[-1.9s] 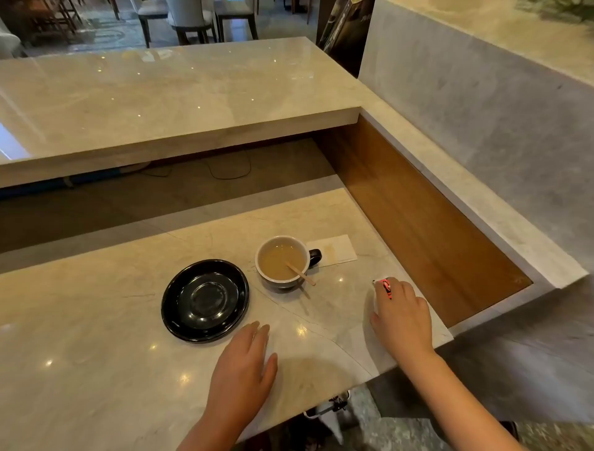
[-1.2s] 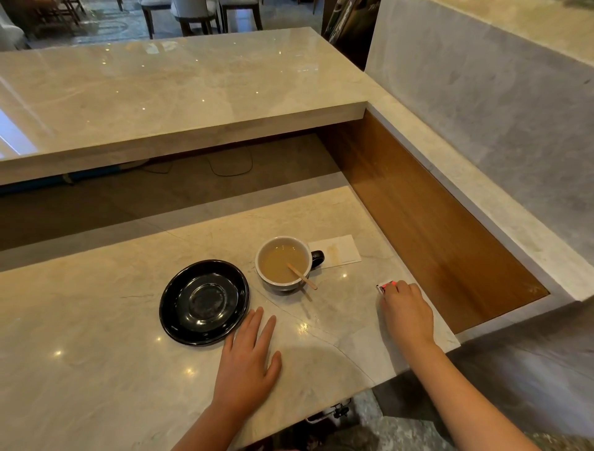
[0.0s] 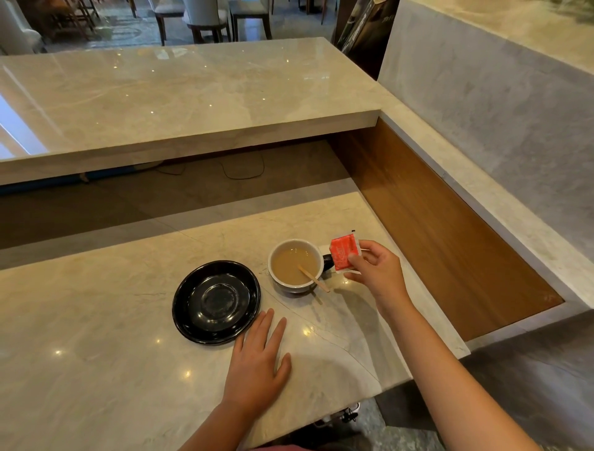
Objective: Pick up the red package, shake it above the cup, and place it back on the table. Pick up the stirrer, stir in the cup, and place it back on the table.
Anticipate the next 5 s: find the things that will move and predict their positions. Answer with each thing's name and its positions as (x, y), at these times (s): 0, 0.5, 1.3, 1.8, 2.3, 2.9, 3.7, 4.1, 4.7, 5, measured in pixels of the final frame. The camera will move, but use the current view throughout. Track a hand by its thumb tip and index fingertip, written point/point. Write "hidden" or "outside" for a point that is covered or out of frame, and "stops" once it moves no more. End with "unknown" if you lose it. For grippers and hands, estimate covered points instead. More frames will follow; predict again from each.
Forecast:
red packet: (344, 251) (325, 247) (329, 250) (386, 272) (406, 298) (393, 301) stops
wooden stirrer: (313, 278) (313, 278) (313, 278) (313, 278) (313, 278) (313, 278) (306, 272) (316, 253) (302, 262) (312, 257)
right hand: (348, 255)/(349, 242) (327, 248)/(324, 230) (340, 250)/(338, 247) (395, 282)/(395, 276) (403, 306)/(405, 310) (388, 314)/(390, 315) (315, 271)/(312, 268) (330, 248)/(322, 250) (322, 258)/(314, 257) (328, 254)/(320, 254)

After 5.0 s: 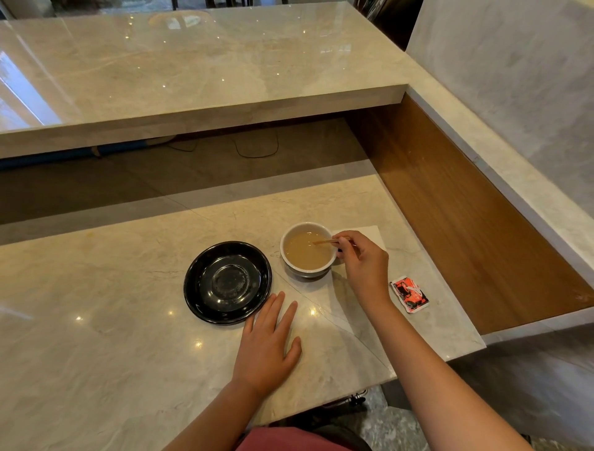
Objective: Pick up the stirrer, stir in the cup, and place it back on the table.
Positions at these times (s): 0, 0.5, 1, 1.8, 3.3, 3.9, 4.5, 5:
wooden stirrer: (327, 242) (329, 257) (327, 243) (318, 252) (337, 255) (351, 257) (385, 241) (366, 258)
right hand: (344, 239)/(335, 239) (346, 246)/(337, 248) (345, 243)/(335, 240) (336, 246)/(327, 244) (349, 255)/(340, 255) (388, 255)/(377, 253) (399, 246)/(391, 236) (377, 293)/(371, 275)

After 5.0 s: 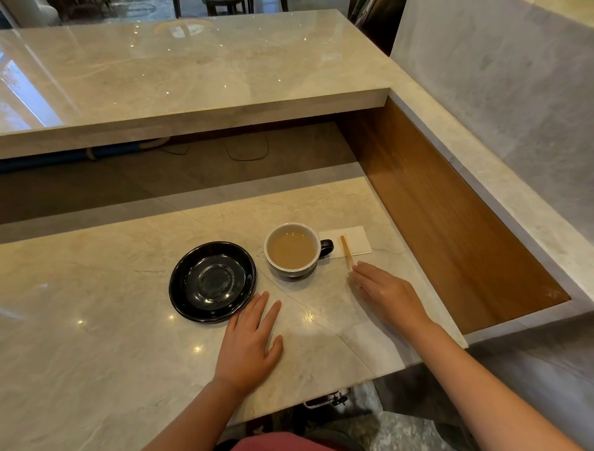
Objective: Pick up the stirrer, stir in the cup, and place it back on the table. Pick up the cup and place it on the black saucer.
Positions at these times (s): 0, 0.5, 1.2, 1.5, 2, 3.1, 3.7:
black cup with white rim: (292, 250) (292, 250) (291, 248) (291, 249) (262, 250) (204, 271) (203, 273)
left hand: (281, 334)/(277, 299) (281, 334)/(277, 299) (276, 343)/(275, 303) (263, 358)/(265, 316) (248, 370)/(253, 326) stops
right hand: (360, 293)/(354, 275) (356, 296)/(354, 288) (280, 277)/(273, 221) (283, 278)/(273, 225) (247, 281)/(244, 226) (196, 301)/(185, 246) (198, 307)/(186, 248)

